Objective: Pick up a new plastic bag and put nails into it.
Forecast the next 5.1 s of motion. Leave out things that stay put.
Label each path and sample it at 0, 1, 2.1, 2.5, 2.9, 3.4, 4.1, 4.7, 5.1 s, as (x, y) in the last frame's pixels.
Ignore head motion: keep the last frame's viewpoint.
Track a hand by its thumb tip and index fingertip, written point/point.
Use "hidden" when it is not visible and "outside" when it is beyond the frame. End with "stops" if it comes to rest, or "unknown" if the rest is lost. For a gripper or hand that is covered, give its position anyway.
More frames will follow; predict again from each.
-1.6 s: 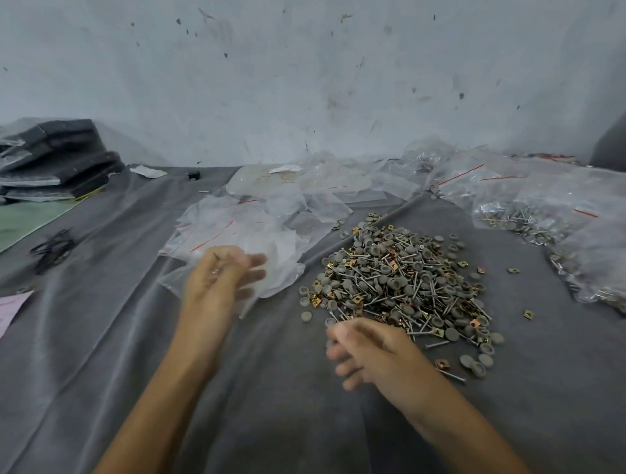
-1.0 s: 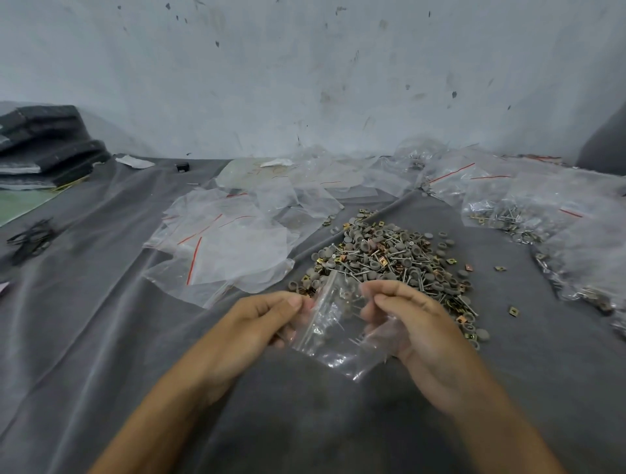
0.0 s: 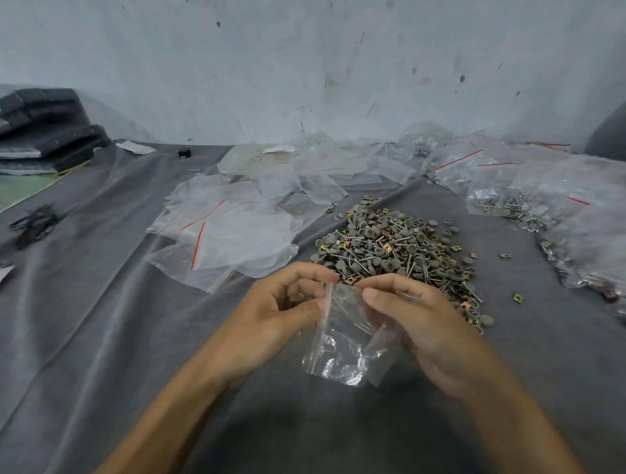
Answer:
small clear zip bag: (350, 334) (380, 373) (376, 349) (239, 264) (288, 283) (310, 287) (256, 284) (287, 283) (292, 292)
left hand: (326, 311)/(340, 283) (344, 310)/(334, 324) (358, 349)/(358, 323) (216, 247)/(239, 227) (295, 310)/(311, 282) (314, 313)/(331, 294) (245, 287)/(249, 267) (301, 303)/(312, 281) (310, 319)/(324, 298)
right hand: (360, 296)/(353, 292) (351, 318)/(352, 325) (356, 300)/(356, 305) (388, 293)/(382, 275) (329, 332)/(307, 304) (328, 341)/(314, 323) (366, 330)/(368, 322) (357, 309)/(359, 316) (332, 316)/(323, 300)

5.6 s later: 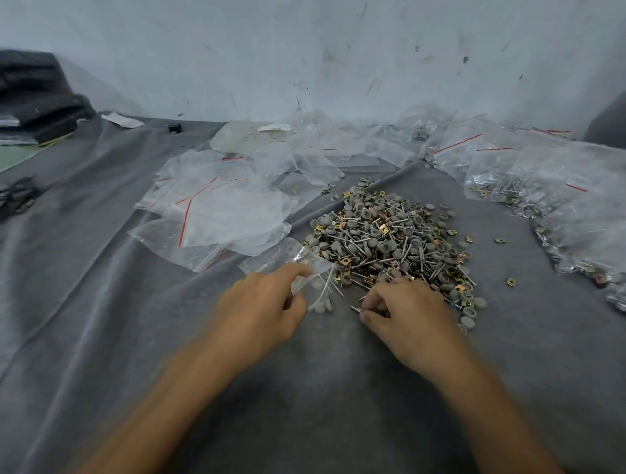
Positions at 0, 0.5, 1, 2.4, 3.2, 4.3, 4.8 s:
left hand: (303, 287)/(315, 261) (302, 289)/(316, 263) (316, 293)/(328, 268) (310, 291)/(324, 264) (314, 293)/(325, 269) (314, 301)/(325, 271) (317, 298)/(328, 266)
right hand: (357, 308)/(363, 307) (355, 285)/(353, 294) (331, 295)/(326, 282) (346, 304)/(318, 282) (404, 322)/(411, 329) (380, 275)/(375, 273) (373, 305)/(381, 295)

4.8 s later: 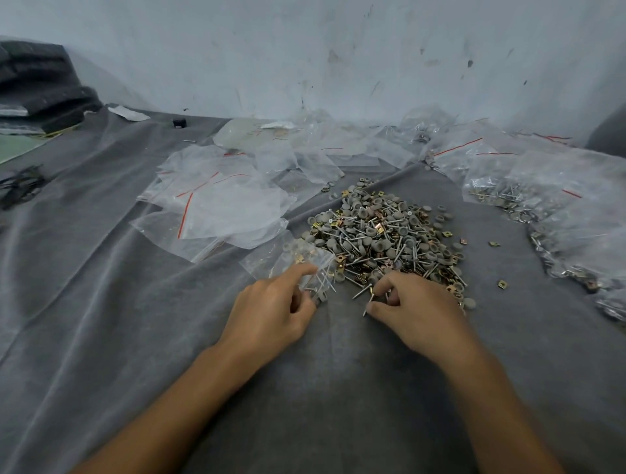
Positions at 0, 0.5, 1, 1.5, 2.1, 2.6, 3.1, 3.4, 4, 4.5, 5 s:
silver nail: hidden hidden hidden hidden hidden hidden (327, 310) (310, 325) (328, 284) hidden hidden
left hand: (309, 293)/(322, 262) (308, 288)/(320, 262) (283, 262)/(295, 247) (317, 290)/(326, 271) (302, 277)/(315, 258) (305, 280)/(318, 261) (310, 287)/(325, 266) (304, 280)/(317, 259) (306, 284)/(321, 263) (313, 285)/(325, 263) (302, 277)/(315, 255)
right hand: (365, 301)/(373, 292) (368, 297)/(378, 302) (365, 295)/(367, 301) (321, 290)/(318, 281) (378, 289)/(363, 282) (358, 275)/(357, 282) (334, 286)/(326, 275) (325, 306)/(329, 302) (332, 278)/(332, 290) (321, 282)/(316, 269) (362, 265)/(365, 240)

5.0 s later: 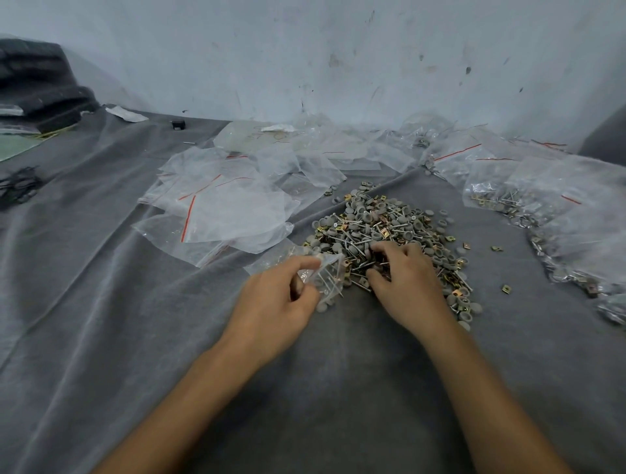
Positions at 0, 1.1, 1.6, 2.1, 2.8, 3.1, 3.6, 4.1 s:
right hand: (368, 270)/(371, 244) (385, 273)/(381, 278) (395, 264)/(382, 255) (329, 287)/(321, 277) (359, 298)/(355, 277) (359, 299)/(354, 289) (354, 303)/(353, 291) (368, 286)/(361, 284)

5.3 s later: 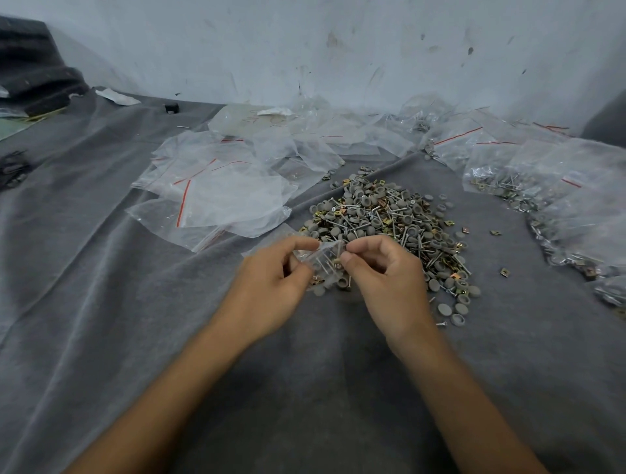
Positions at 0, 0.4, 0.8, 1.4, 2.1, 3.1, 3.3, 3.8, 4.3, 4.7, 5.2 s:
small clear zip bag: (299, 254) (301, 254) (302, 253) (301, 253) (299, 253) (301, 256) (301, 256) (300, 255) (294, 266) (297, 258) (285, 242)
left hand: (308, 261)/(321, 245) (305, 264)/(322, 249) (299, 257)/(315, 241) (299, 260)/(317, 241) (305, 263)/(323, 245) (306, 264)/(323, 244) (305, 264)/(323, 245) (306, 263)/(323, 245) (232, 228)/(250, 216) (340, 289)/(325, 249) (278, 241)/(287, 240)
right hand: (342, 253)/(346, 249) (345, 250)/(349, 245) (385, 262)/(379, 259) (377, 288)/(385, 291) (348, 256)/(339, 254) (377, 264)/(375, 266) (364, 281)/(369, 277) (347, 259)/(345, 257) (351, 264)/(344, 258) (378, 258)/(373, 256) (313, 294)/(311, 273)

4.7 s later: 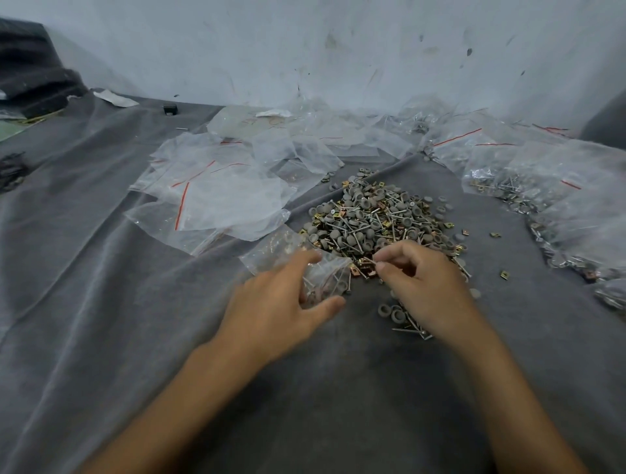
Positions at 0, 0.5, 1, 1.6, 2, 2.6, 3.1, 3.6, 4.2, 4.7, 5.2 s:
small clear zip bag: (296, 262) (284, 245) (296, 259) (294, 261) (295, 261) (296, 260) (303, 260) (305, 261) (297, 261) (297, 273) (295, 270)
left hand: (339, 293)/(324, 253) (277, 245)/(286, 243) (298, 266)/(308, 260) (313, 281)/(324, 269) (307, 277)/(320, 264) (311, 275)/(324, 262) (306, 272)/(320, 258) (308, 271)/(323, 257) (317, 276)/(325, 260) (285, 290)/(286, 291) (332, 308)/(298, 324)
right hand: (377, 261)/(373, 260) (312, 298)/(310, 276) (349, 283)/(348, 282) (346, 273)/(333, 255) (354, 264)/(346, 258) (336, 277)/(338, 273) (400, 297)/(399, 295) (386, 316)/(383, 306) (364, 297)/(369, 294) (333, 298)/(337, 294) (331, 297)/(332, 294)

